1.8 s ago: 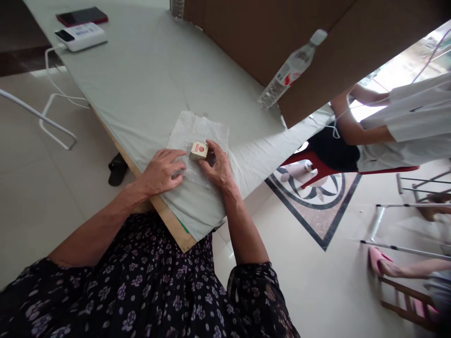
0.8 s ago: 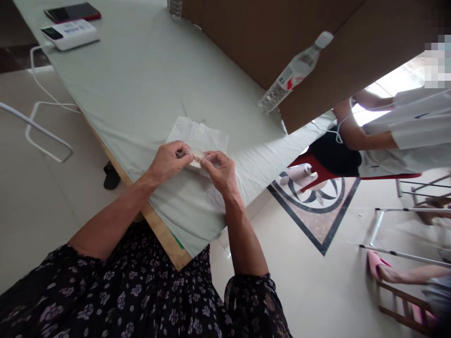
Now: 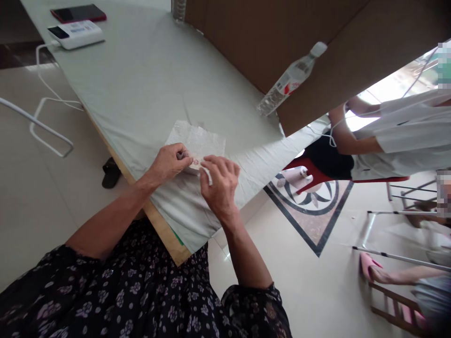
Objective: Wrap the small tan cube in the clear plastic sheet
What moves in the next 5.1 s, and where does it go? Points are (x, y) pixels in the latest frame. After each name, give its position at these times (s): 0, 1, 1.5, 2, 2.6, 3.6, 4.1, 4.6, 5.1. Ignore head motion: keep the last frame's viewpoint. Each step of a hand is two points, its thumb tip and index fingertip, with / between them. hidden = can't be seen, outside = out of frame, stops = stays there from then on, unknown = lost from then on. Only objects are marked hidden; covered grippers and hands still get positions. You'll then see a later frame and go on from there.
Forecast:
clear plastic sheet: (197, 147) (194, 147) (198, 145) (200, 146) (203, 148) (205, 149) stops
left hand: (193, 159)/(187, 161) (174, 155)/(163, 147) (174, 155)/(168, 161) (182, 154)/(178, 157) (188, 157)/(189, 160) (192, 163)/(194, 166) (191, 163)/(196, 158) (193, 163)/(198, 162) (194, 164)/(202, 164)
right hand: (202, 167)/(197, 164) (185, 166)/(185, 162) (182, 163)/(186, 164) (183, 161)/(188, 157) (194, 166)/(192, 149) (200, 167)/(197, 152) (214, 167)/(225, 162) (210, 159)/(221, 144) (208, 159)/(221, 142)

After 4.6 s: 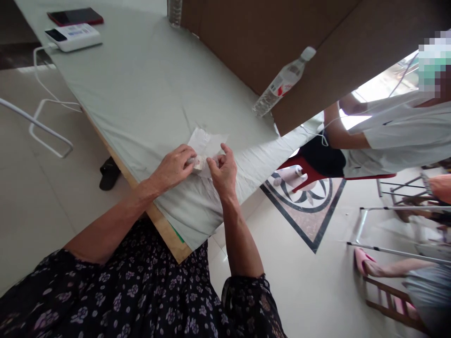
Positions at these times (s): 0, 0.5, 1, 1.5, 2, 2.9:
right hand: (209, 158)/(219, 143) (207, 158)/(219, 142) (201, 157)/(211, 140) (197, 168)/(198, 143) (212, 153)/(217, 145) (200, 140)/(202, 144)

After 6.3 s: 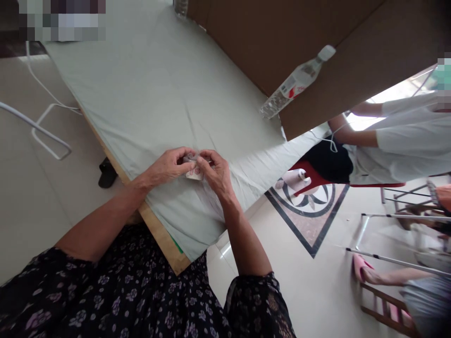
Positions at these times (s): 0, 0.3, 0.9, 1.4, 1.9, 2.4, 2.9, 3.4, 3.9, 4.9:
clear plastic sheet: (194, 168) (195, 167) (193, 168) (194, 169) (195, 168) (193, 166) (193, 166) (193, 167) (190, 164) (200, 144)
left hand: (196, 164)/(198, 159) (195, 162)/(199, 157) (192, 156)/(197, 160) (188, 155)/(191, 151) (186, 175)/(192, 147) (184, 173)/(191, 147) (185, 172)/(190, 148) (183, 173)/(193, 150) (184, 172)/(193, 150) (191, 174)/(194, 151)
right hand: (196, 157)/(196, 156) (197, 152)/(195, 157) (190, 179)/(186, 174) (204, 174)/(212, 154) (190, 177)/(202, 148) (190, 176)/(200, 152) (193, 175)/(203, 153) (202, 173)/(201, 163) (195, 162)/(194, 168) (210, 93)/(210, 101)

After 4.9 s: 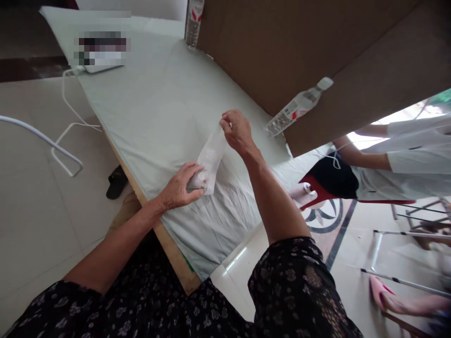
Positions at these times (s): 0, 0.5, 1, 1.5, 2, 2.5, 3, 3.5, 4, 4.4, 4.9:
left hand: (201, 190)/(204, 168) (199, 185)/(200, 169) (180, 165)/(178, 170) (176, 166)/(174, 170) (177, 164)/(174, 171) (177, 165)/(175, 171) (176, 164)/(174, 171) (177, 165)/(174, 170) (176, 165)/(174, 167) (203, 176)/(210, 172) (200, 181)/(191, 192)
right hand: (219, 116)/(218, 122) (208, 159)/(209, 164) (228, 165)/(228, 173) (229, 164)/(229, 172) (230, 164)/(229, 173) (230, 164)/(229, 173) (230, 164)/(229, 172) (230, 164)/(229, 172) (230, 164)/(229, 171) (231, 165)/(232, 165) (232, 171)/(218, 172)

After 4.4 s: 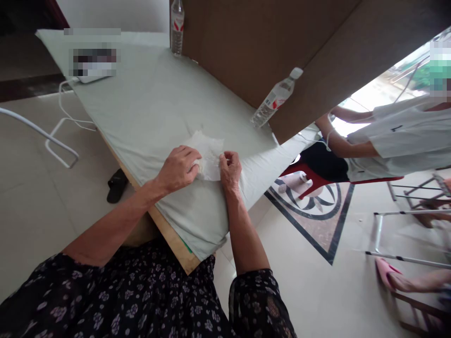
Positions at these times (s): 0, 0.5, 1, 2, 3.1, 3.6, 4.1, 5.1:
small tan cube: (194, 169) (194, 169) (195, 169) (243, 160) (247, 160) (217, 154) (200, 159) (199, 159)
left hand: (194, 166)/(201, 162) (191, 169)/(185, 181) (180, 181)/(180, 177) (183, 166)/(183, 156) (191, 176)/(192, 152) (192, 177)/(192, 149) (190, 176)/(192, 149) (182, 160)/(186, 150)
right hand: (221, 155)/(222, 156) (219, 157)/(208, 161) (192, 176)/(193, 162) (197, 183)/(202, 162) (238, 161)/(248, 153) (209, 158)/(215, 144) (197, 166)/(201, 152) (196, 193)/(194, 189)

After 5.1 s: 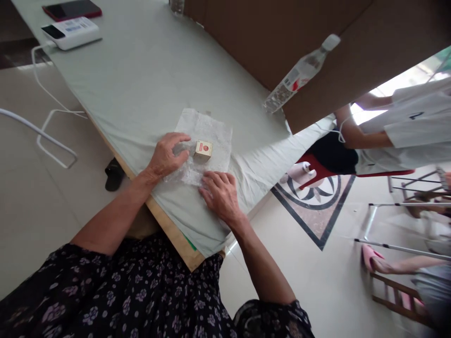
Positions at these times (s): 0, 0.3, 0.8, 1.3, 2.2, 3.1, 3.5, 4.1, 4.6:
small tan cube: (204, 150) (204, 150) (204, 150) (202, 155) (197, 155) (197, 155) (200, 156) (204, 159) (207, 154)
clear plastic sheet: (201, 147) (203, 144) (205, 135) (203, 140) (202, 140) (206, 139) (212, 139) (214, 145) (213, 144)
left hand: (185, 150)/(190, 140) (196, 170)/(198, 151) (200, 144)/(196, 145) (198, 146)/(193, 147) (180, 146)/(180, 138) (181, 145)/(178, 146) (193, 153)/(199, 156) (201, 153)/(203, 154) (200, 152)/(205, 143)
right hand: (201, 188)/(198, 183) (210, 167)/(206, 171) (211, 144)/(212, 149) (209, 147)/(210, 153) (199, 156)/(194, 152) (199, 154)/(193, 144) (199, 154)/(199, 133) (220, 157)/(233, 149) (215, 153)/(232, 145)

